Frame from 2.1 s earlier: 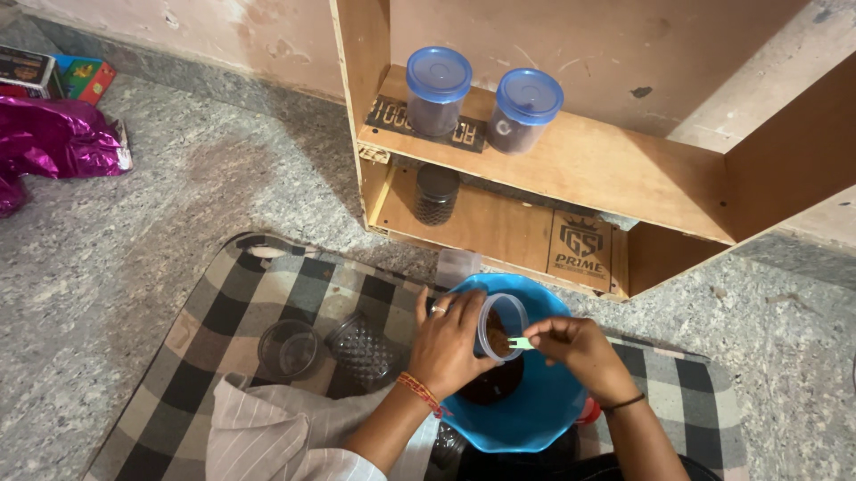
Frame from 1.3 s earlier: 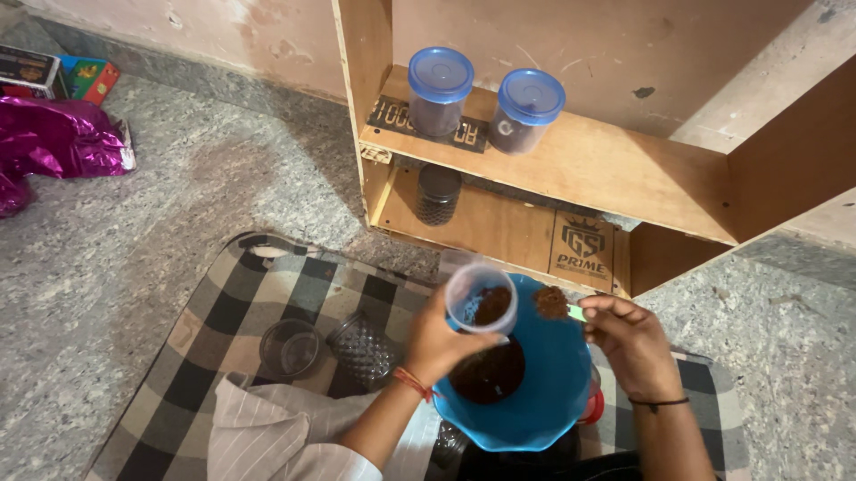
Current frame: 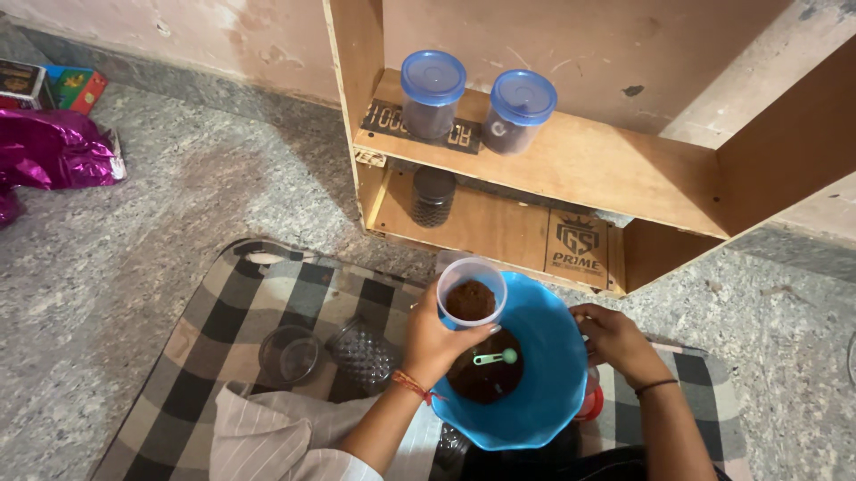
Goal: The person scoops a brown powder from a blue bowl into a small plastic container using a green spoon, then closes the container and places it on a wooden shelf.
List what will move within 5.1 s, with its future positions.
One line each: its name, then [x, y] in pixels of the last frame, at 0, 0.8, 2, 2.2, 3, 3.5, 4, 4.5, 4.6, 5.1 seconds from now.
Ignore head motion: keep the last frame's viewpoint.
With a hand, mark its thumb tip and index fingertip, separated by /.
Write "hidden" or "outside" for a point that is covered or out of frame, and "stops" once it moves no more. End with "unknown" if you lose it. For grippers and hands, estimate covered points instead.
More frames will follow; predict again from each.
clear plastic container: [471, 295] [467, 296] [468, 308] [475, 316] stops
red plastic lid: [591, 400] [568, 409] [495, 306] [497, 320] stops
left hand: [496, 326]/[468, 275] [489, 327]/[457, 274] [488, 337]/[461, 276] [482, 344]/[466, 283] [484, 348]/[481, 284] [486, 346]/[485, 283] [490, 342]/[473, 270] [483, 347]/[479, 283] stops
right hand: [579, 321]/[564, 319] [544, 370]/[557, 357] [495, 331]/[516, 321] [480, 342]/[506, 319] [484, 362]/[490, 308] [487, 366]/[486, 309] [490, 358]/[484, 308] [484, 354]/[493, 286] [487, 345]/[503, 278] [486, 353]/[503, 281]

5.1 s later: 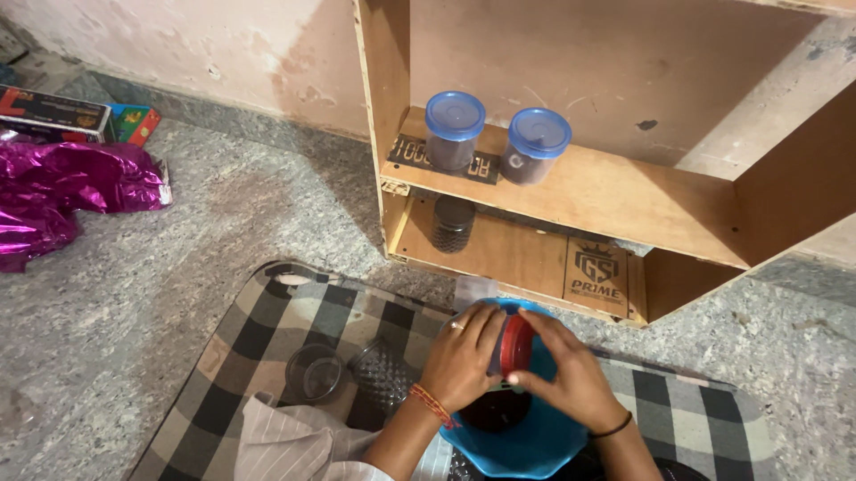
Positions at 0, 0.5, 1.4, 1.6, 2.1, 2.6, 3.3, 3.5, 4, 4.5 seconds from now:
clear plastic container: [499, 347] [499, 345] [505, 348] [506, 350] [513, 356] stops
red plastic lid: [516, 346] [517, 342] [523, 347] [524, 348] [528, 352] stops
left hand: [503, 375]/[499, 311] [515, 381]/[497, 307] [516, 375]/[502, 307] [525, 385]/[506, 310] [529, 395]/[519, 321] [534, 385]/[514, 321] [530, 383]/[505, 316] [530, 403]/[519, 321] [528, 397]/[518, 321] [534, 385]/[514, 321]
right hand: [506, 379]/[523, 309] [513, 389]/[528, 308] [504, 387]/[528, 306] [511, 392]/[534, 305] [512, 394]/[580, 298] [505, 388]/[565, 305] [503, 386]/[563, 303] [519, 397]/[564, 300] [511, 391]/[547, 311] [508, 389]/[544, 316]

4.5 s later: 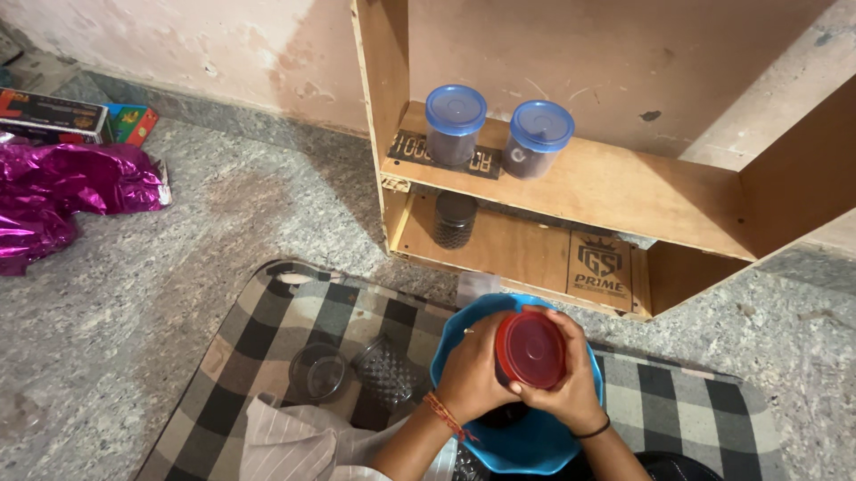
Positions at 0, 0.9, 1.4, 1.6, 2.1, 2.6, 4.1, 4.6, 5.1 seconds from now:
clear plastic container: [519, 354] [513, 343] [516, 338] [517, 337] [512, 335] [560, 304] [593, 164] stops
red plastic lid: [532, 350] [522, 336] [522, 331] [524, 328] [520, 324] [578, 297] [604, 141] stops
blue plastic bowl: [516, 385] [516, 385] [516, 385] [516, 385] [516, 385] [516, 385] [524, 378] [412, 262] [420, 272]
clear plastic container: [477, 286] [477, 286] [477, 286] [477, 286] [477, 286] [477, 286] [477, 286] [515, 302] [520, 275]
left hand: [536, 381]/[516, 317] [527, 371]/[499, 300] [523, 362]/[500, 299] [522, 363]/[497, 299] [518, 363]/[498, 301] [511, 350]/[483, 292] [461, 338]/[474, 309] [353, 295]/[338, 245] [363, 299]/[349, 248]
right hand: [511, 386]/[546, 311] [509, 382]/[533, 298] [498, 373]/[538, 294] [499, 364]/[539, 296] [501, 368]/[514, 313] [540, 329]/[572, 286] [596, 278]/[589, 271] [530, 300]/[523, 294] [518, 291]/[506, 281]

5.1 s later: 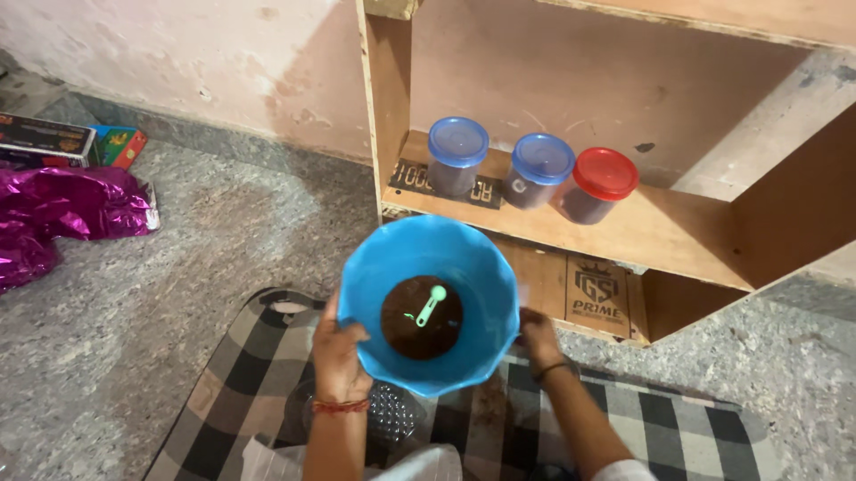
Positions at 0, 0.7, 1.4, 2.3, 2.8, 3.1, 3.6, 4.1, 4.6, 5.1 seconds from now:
small green spoon: [431, 306] [431, 306] [431, 306] hidden hidden hidden hidden hidden [494, 435] [510, 440]
blue plastic bowl: [428, 305] [529, 410] [538, 417] stops
clear plastic container: [522, 305] [573, 324] [506, 356] [523, 366] [522, 364] [525, 365] [523, 365] [520, 364] [519, 364] [503, 353]
left hand: [369, 331]/[354, 279] [456, 373]/[468, 335] [504, 391]/[483, 311] [526, 402]/[499, 329] [530, 401]/[496, 324] [534, 405]/[500, 328] [534, 402]/[498, 327] [530, 398]/[496, 327] [529, 398]/[496, 328] [521, 385]/[477, 318]
right hand: [518, 320]/[506, 310] [574, 358]/[575, 354] [545, 376]/[538, 382] [505, 446]/[502, 435] [511, 399]/[505, 382] [503, 402]/[494, 384] [499, 421]/[486, 403] [500, 423]/[497, 419] [496, 432]/[491, 423] [516, 436]/[509, 435]

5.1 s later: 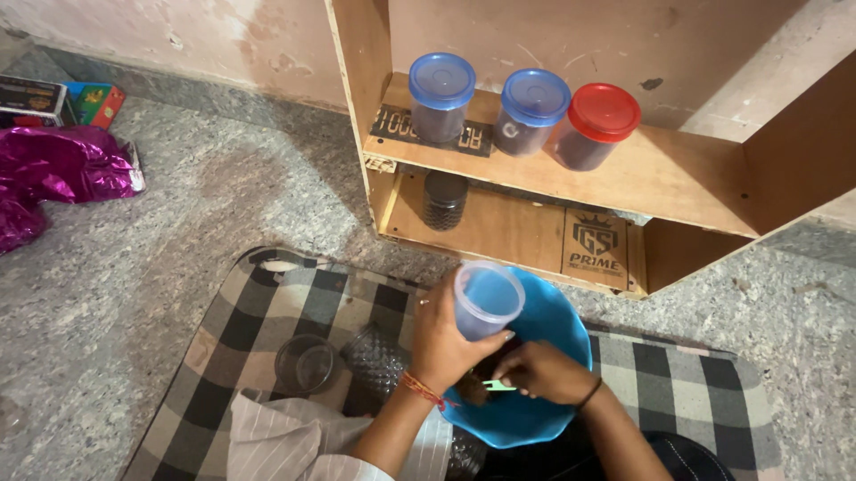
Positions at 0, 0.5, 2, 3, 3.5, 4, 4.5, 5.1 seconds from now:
small green spoon: [495, 386] [561, 342] [521, 356] [482, 398] [493, 392] [496, 394] [547, 340] [516, 310]
clear plastic container: [486, 301] [491, 308] [495, 307] [504, 312] [497, 307] [497, 307] [497, 311] [501, 315]
left hand: [507, 332]/[460, 265] [495, 342]/[469, 273] [503, 342]/[475, 274] [511, 347]/[487, 278] [506, 342]/[475, 272] [508, 343]/[474, 271] [499, 348]/[478, 274] [504, 355]/[484, 279]
right hand: [504, 381]/[498, 381] [580, 342]/[567, 335] [538, 352]/[534, 349] [495, 396]/[483, 391] [505, 372]/[497, 375] [509, 370]/[499, 377] [563, 322]/[549, 324] [548, 318]/[541, 305]

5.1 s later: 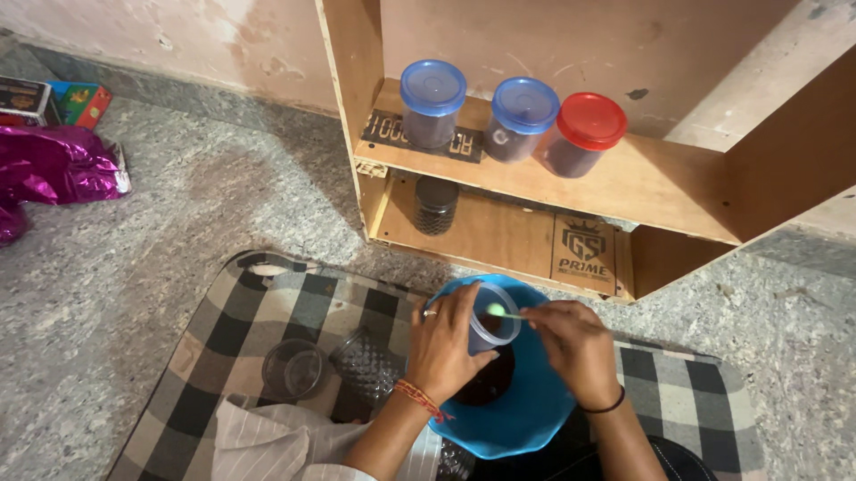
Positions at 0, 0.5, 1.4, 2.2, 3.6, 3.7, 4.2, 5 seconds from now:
small green spoon: [506, 313] [533, 294] [473, 400] [477, 395] [512, 319] [513, 314] [538, 302] hidden
right hand: [537, 321]/[530, 308] [556, 312]/[555, 303] [484, 395]/[482, 394] [492, 386]/[478, 382] [544, 322]/[530, 308] [544, 319]/[533, 305] [563, 309]/[561, 298] [483, 392]/[482, 391]

